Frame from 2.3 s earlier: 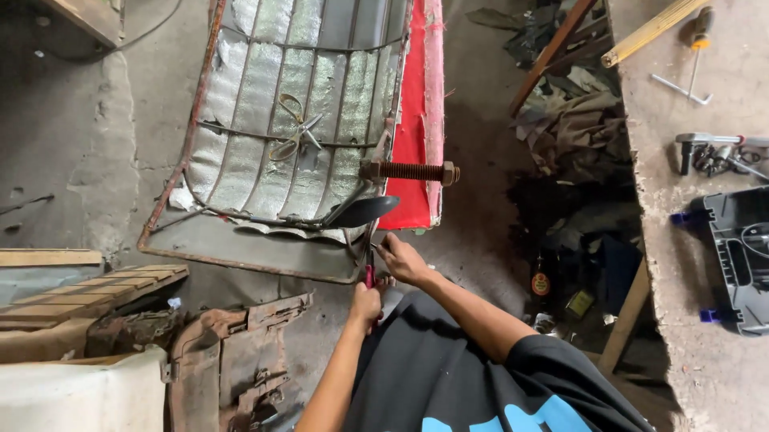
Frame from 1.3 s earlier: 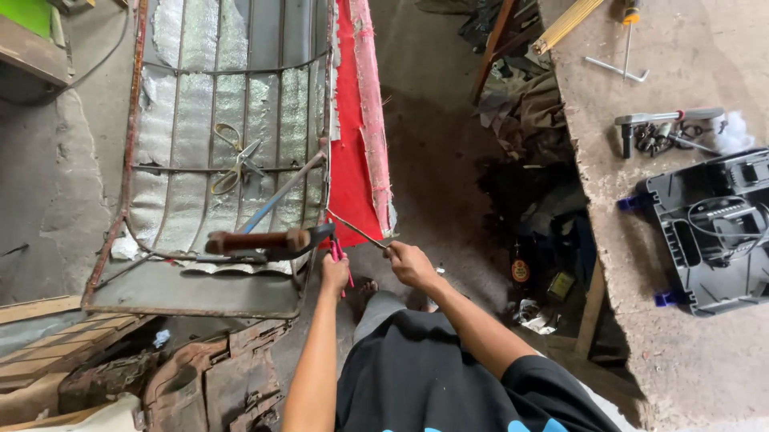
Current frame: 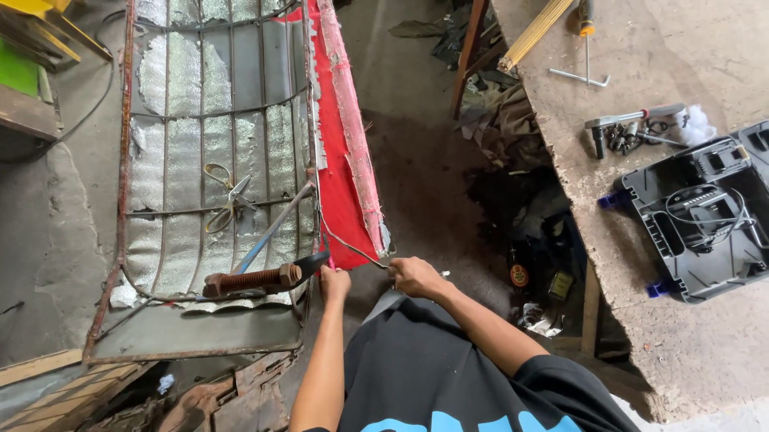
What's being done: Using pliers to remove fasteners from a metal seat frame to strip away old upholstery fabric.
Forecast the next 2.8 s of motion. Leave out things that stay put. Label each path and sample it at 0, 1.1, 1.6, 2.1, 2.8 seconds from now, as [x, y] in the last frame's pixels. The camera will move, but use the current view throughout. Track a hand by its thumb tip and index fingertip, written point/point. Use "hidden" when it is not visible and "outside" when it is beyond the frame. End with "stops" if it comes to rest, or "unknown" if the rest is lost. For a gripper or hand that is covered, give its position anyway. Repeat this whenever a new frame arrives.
pink-handled pliers: [329, 258] [331, 233] [333, 233] [337, 228] [339, 230]
left hand: [335, 269]/[330, 264] [339, 237]/[339, 239] [340, 236]/[339, 237] [349, 225]/[352, 233] [347, 234]/[340, 234]

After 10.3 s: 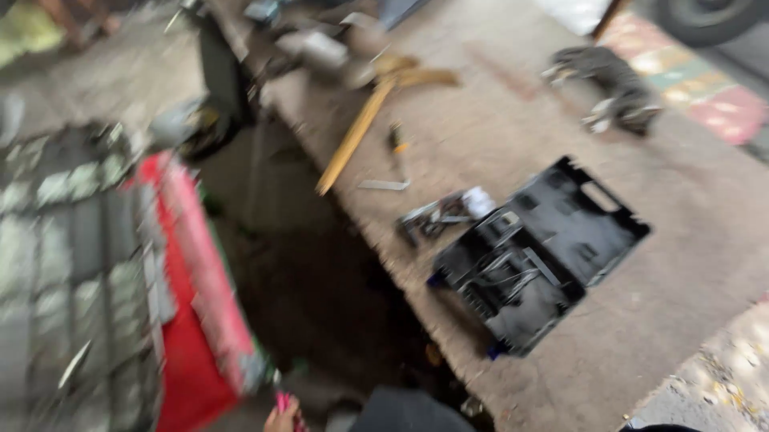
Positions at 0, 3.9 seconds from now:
right hand: [492, 412]/[497, 419] outside

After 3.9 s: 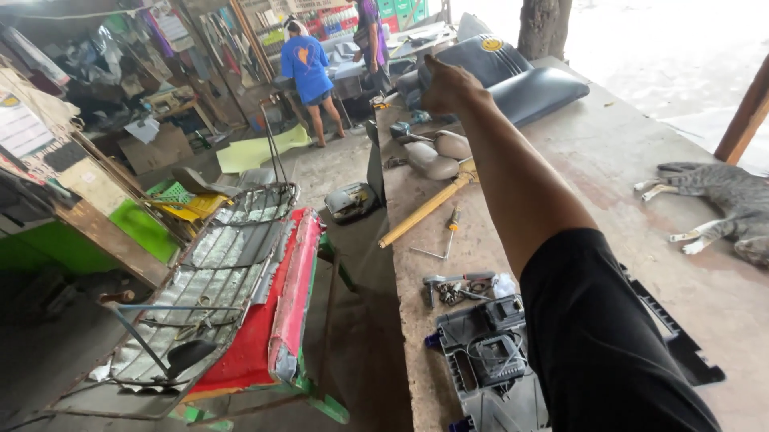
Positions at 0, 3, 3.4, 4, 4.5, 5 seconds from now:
pink-handled pliers: hidden outside outside [250, 381] [264, 375] [240, 384]
right hand: [434, 104]/[427, 51] [329, 419]/[337, 421] [355, 372]/[360, 381] [388, 238]/[407, 231] [331, 287]/[337, 284] [245, 337]/[255, 338]

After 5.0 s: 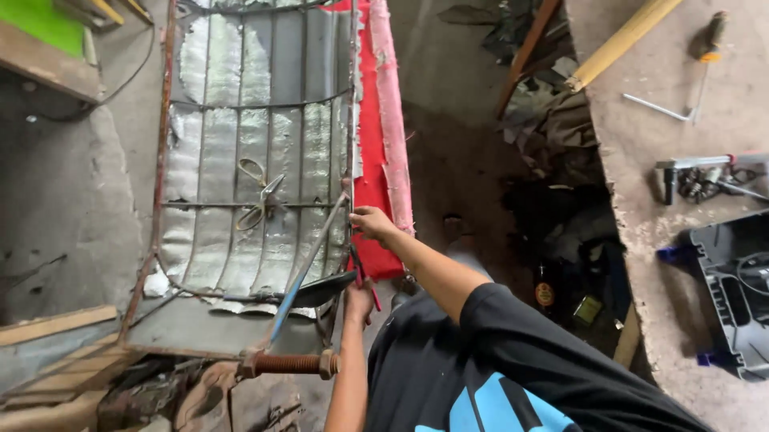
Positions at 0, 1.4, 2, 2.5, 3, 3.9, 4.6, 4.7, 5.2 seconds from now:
pink-handled pliers: [361, 271] [368, 254] [385, 247] [365, 262] [358, 258] [385, 243] [364, 222] [365, 221] [372, 221]
thin grey binding strip: hidden [355, 213] [368, 204] [358, 201] [357, 196] [360, 191] [355, 194] [357, 194] [373, 161]
left hand: [363, 274]/[371, 282] [382, 262]/[393, 270] [401, 253]/[402, 250] [374, 268]/[375, 270] [371, 272]/[366, 271] [402, 243]/[385, 248] [373, 220]/[371, 219] [375, 219]/[374, 217] [381, 229]/[379, 228]
right hand: [346, 215]/[351, 210] [352, 225]/[363, 225] [381, 210]/[382, 212] [374, 219]/[360, 204] [366, 210]/[355, 201] [360, 198]/[356, 197] [356, 204]/[355, 192] [357, 202]/[357, 192] [384, 172]/[384, 171]

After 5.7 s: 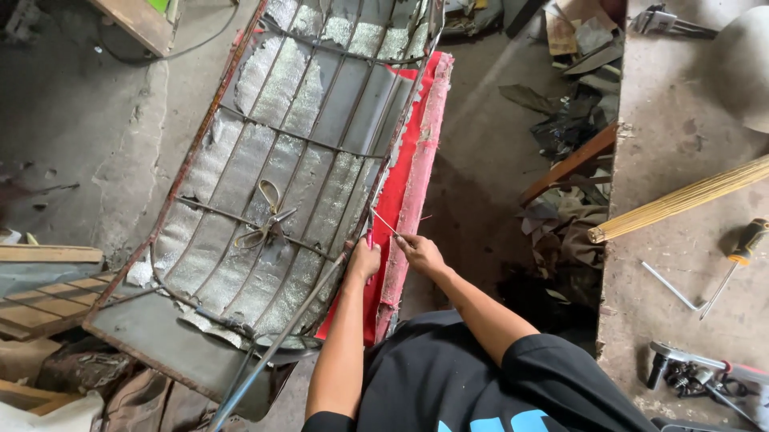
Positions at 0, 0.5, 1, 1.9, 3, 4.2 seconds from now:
pink-handled pliers: [369, 238] [370, 232] [388, 222] [377, 197] [373, 188] [376, 187]
thin grey binding strip: [386, 223] [389, 224] [411, 206] [411, 200] [421, 194] [419, 198]
left hand: [376, 245]/[376, 246] [375, 244]/[372, 242] [396, 234]/[394, 235] [386, 208]/[382, 213] [371, 210]/[368, 216] [376, 204]/[376, 209]
right hand: [396, 236]/[394, 234] [397, 237]/[395, 236] [434, 233]/[431, 231] [436, 228]/[431, 227] [452, 226]/[445, 224] [447, 233]/[441, 231]

